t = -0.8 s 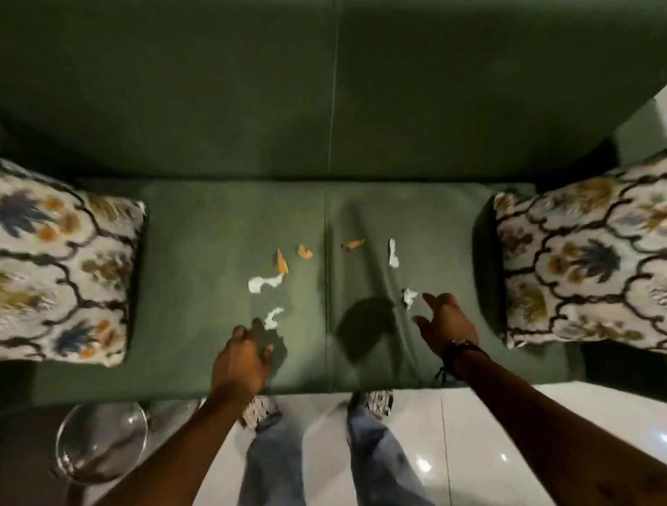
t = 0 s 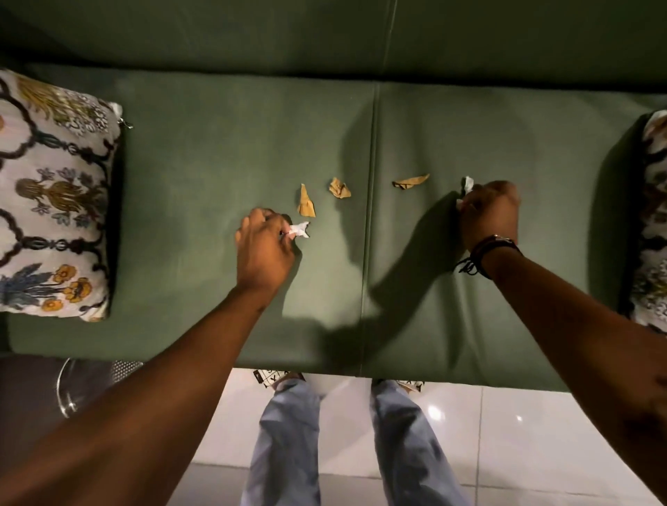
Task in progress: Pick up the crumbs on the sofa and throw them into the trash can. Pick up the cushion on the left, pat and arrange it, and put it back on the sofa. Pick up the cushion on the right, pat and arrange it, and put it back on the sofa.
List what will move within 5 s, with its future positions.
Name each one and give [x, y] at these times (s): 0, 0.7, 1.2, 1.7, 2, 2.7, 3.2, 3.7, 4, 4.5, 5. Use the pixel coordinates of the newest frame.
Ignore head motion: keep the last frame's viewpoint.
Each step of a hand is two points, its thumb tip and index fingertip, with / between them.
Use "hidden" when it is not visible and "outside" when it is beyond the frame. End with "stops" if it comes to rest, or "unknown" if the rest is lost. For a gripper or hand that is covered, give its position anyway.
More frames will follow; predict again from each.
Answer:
long white paper scrap: [297, 230] [288, 277] hidden hidden hidden hidden hidden hidden hidden hidden hidden
triangular brown scrap: [305, 202] [305, 202] [305, 202] [305, 202] [305, 202] [122, 348] hidden hidden hidden hidden hidden
thin curved brown scrap: [411, 182] [401, 200] hidden hidden hidden hidden hidden hidden hidden hidden hidden
floral patterned cushion: [42, 193] [42, 193] [42, 193] [42, 193] [42, 193] [42, 193] [42, 193] outside outside outside [354, 82]
left hand: [280, 238]/[286, 233] [280, 290]/[287, 287] [90, 414]/[84, 416] [95, 368]/[98, 360] [278, 227]/[259, 210] [125, 362]/[127, 359] [45, 396]/[53, 398] outside outside outside [639, 227]/[598, 156]
right hand: [468, 202]/[464, 204] [414, 196]/[411, 195] [115, 410]/[115, 414] [144, 346]/[138, 345] [323, 200]/[330, 166] [176, 349]/[166, 350] [80, 373]/[85, 372] outside outside/[24, 25] outside outside

